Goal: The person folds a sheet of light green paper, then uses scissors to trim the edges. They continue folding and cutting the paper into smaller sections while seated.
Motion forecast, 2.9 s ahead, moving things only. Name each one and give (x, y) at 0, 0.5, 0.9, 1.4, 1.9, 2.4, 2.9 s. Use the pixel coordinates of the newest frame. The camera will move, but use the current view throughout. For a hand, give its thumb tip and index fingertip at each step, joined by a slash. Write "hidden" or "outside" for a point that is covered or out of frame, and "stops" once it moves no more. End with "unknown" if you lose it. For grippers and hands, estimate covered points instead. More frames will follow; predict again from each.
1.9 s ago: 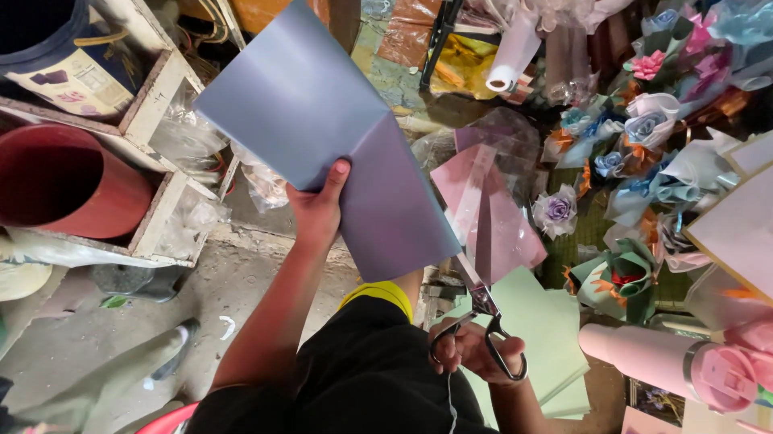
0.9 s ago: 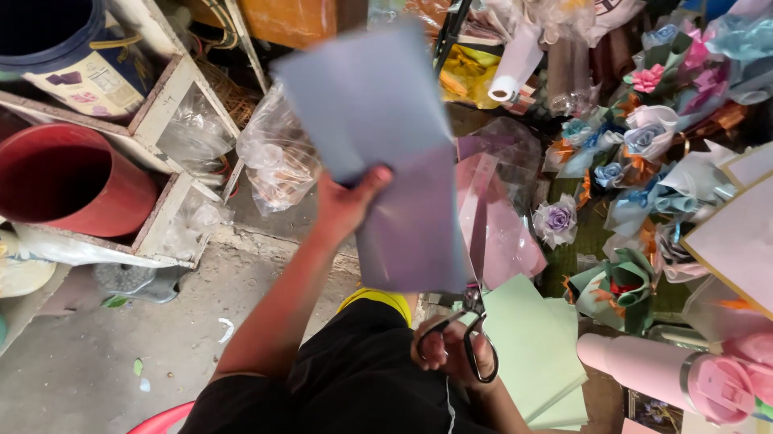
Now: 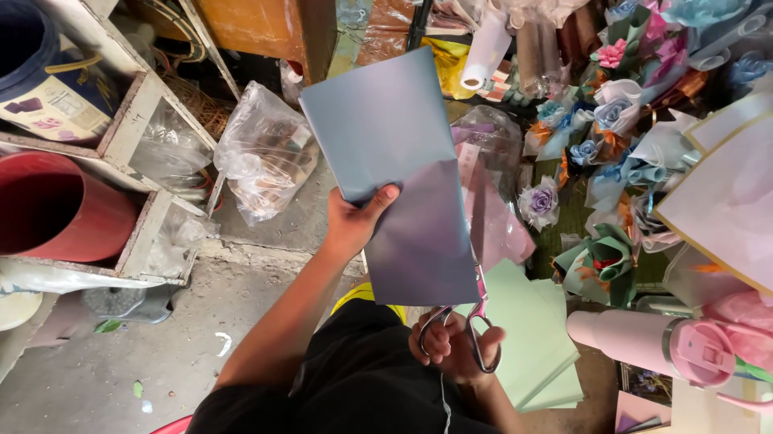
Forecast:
folded blue and light green paper sheets: (399, 178) (419, 188) (496, 243) (561, 301) (561, 332) (578, 361) (576, 344)
large silver scissors: (478, 301) (487, 316) (538, 370) (561, 433) outside outside (246, 380)
red plastic chair: (175, 427) (175, 427) (175, 427) (175, 427) (175, 427) (175, 427) outside
left hand: (394, 190)/(390, 194) (413, 195)/(403, 200) (495, 245)/(482, 241) (566, 300)/(557, 284) (562, 333)/(567, 317) (566, 363)/(577, 344) (562, 348)/(580, 329)
right hand: (496, 336)/(441, 344) (471, 343)/(457, 366) (539, 409)/(476, 397) outside/(489, 420) outside (275, 413)/(239, 417) (217, 392)/(214, 401)

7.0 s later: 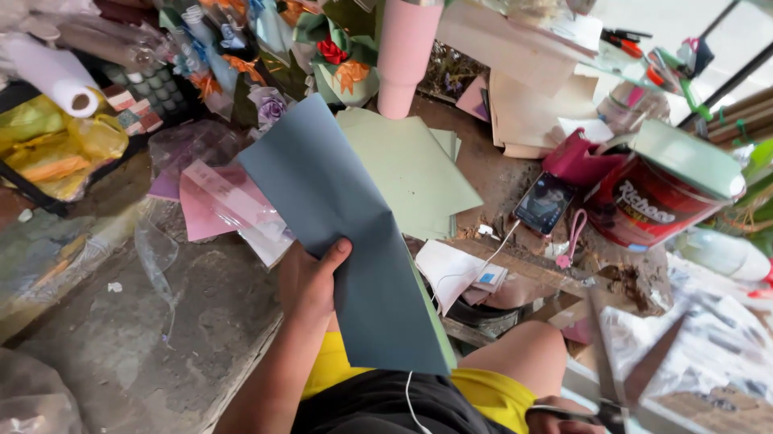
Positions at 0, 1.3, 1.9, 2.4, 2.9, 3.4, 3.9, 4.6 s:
folded blue and light green paper sheets: (350, 235) (301, 248) (350, 262) (377, 271) (374, 270) (379, 278) (368, 273) (350, 269)
large silver scissors: hidden hidden (466, 374) (462, 345) (456, 344) (461, 357) (460, 353) (446, 367)
left hand: (349, 231)/(331, 231) (295, 259)/(282, 232) (342, 269)/(330, 247) (366, 274)/(365, 256) (369, 283)/(365, 297) (365, 274)/(368, 265) (362, 279)/(361, 273) (341, 272)/(345, 263)

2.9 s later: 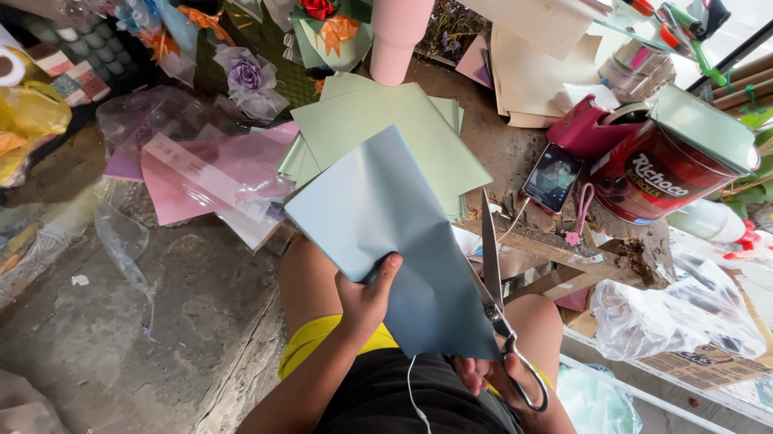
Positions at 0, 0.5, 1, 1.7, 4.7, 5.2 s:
folded blue and light green paper sheets: (399, 244) (403, 252) (390, 246) (371, 243) (462, 298) (461, 303)
large silver scissors: (496, 318) (496, 329) (498, 326) (485, 341) hidden hidden
left hand: (395, 258)/(389, 272) (390, 248)/(388, 237) (386, 253)/(381, 246) (363, 247)/(364, 236) (463, 297)/(443, 310) (460, 300)/(447, 307)
right hand: (513, 360)/(473, 374) (513, 371)/(489, 386) (517, 368)/(491, 404) (505, 381)/(465, 396) unknown

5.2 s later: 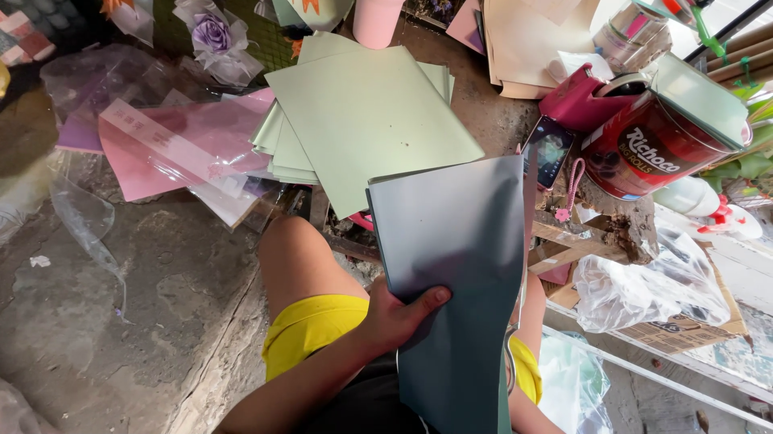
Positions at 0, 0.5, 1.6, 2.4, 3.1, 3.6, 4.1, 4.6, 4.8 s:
folded blue and light green paper sheets: (454, 287) (442, 284) (386, 209) (406, 257) (398, 243) (415, 251) (422, 255) stops
left hand: (454, 285)/(439, 292) (446, 276)/(430, 283) (370, 211)/(325, 235) (376, 239)/(378, 231) (396, 251)/(386, 242) (409, 260)/(398, 235) (414, 265)/(407, 251) (408, 260)/(410, 254) (402, 260)/(409, 242)

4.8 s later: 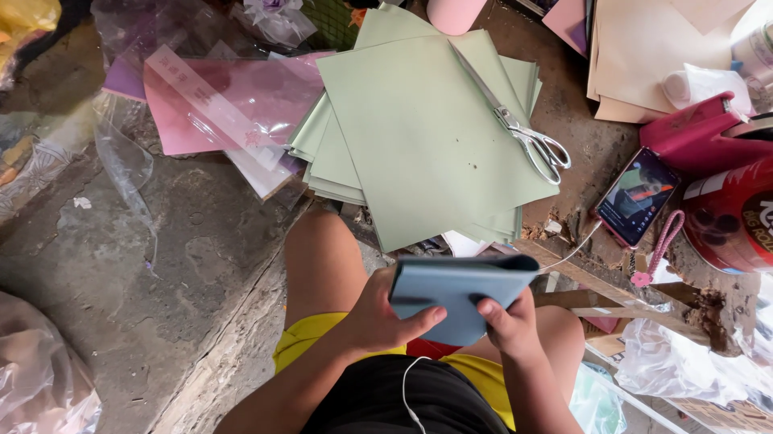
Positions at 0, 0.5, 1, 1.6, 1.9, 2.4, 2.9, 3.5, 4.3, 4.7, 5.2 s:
folded blue and light green paper sheets: (461, 295) (447, 311) (489, 304) (446, 302) (455, 298) (467, 285) (480, 262) (463, 257) (465, 273) (470, 279) (473, 290)
left hand: (441, 306)/(451, 278) (425, 274)/(429, 274) (428, 271)/(413, 291) (402, 271)/(378, 284) (400, 280)/(373, 285) (384, 277)/(380, 277) (396, 264)/(387, 264) (411, 285)/(440, 285) (442, 282)/(438, 283) (448, 289)/(440, 280) (453, 297)/(438, 281)
right hand: (485, 302)/(479, 270) (490, 286)/(442, 268) (558, 349)/(496, 325) (548, 309)/(543, 296) (535, 296)/(545, 297) (549, 301)/(553, 286) (546, 291)/(569, 275) (419, 308)/(446, 278) (447, 291)/(478, 269) (454, 298)/(484, 265) (467, 313)/(483, 281)

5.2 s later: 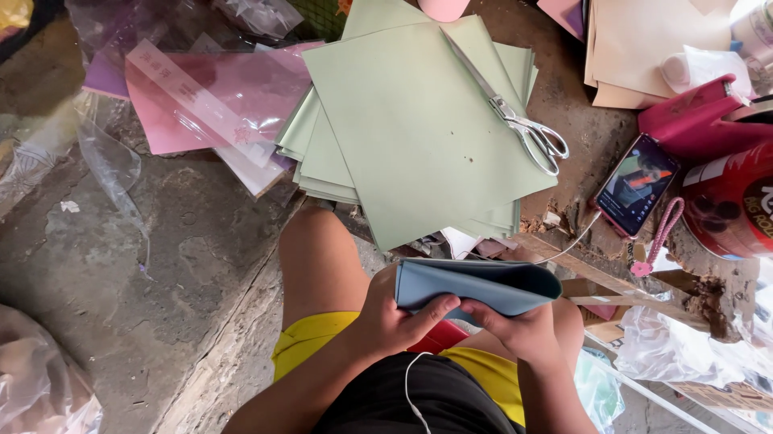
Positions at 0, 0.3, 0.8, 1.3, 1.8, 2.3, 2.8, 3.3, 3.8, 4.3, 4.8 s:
folded blue and light green paper sheets: (473, 289) (464, 289) (390, 244) (374, 239) (375, 249) (358, 241) (264, 173) (321, 187) (338, 208) (344, 191) (350, 201)
large silver scissors: (502, 108) (502, 108) (502, 108) (505, 115) (531, 105) (578, 139) (586, 254) (474, 337) (472, 333) (485, 335) (490, 341)
left hand: (453, 299)/(438, 283) (441, 303)/(442, 274) (378, 238)/(341, 230) (357, 254)/(328, 248) (355, 268)/(338, 262) (345, 261)/(329, 256) (239, 201)/(257, 179) (292, 210)/(287, 183) (312, 227)/(303, 191) (322, 212)/(297, 191) (333, 218)/(290, 188)
right hand: (468, 312)/(483, 279) (451, 311)/(473, 302) (530, 134)/(544, 124) (520, 145)/(533, 135) (563, 131)/(571, 133) (569, 169)/(574, 166) (575, 298)/(529, 292) (522, 395)/(435, 387) (528, 388)/(436, 397) (537, 405)/(449, 384) (509, 402)/(451, 404)

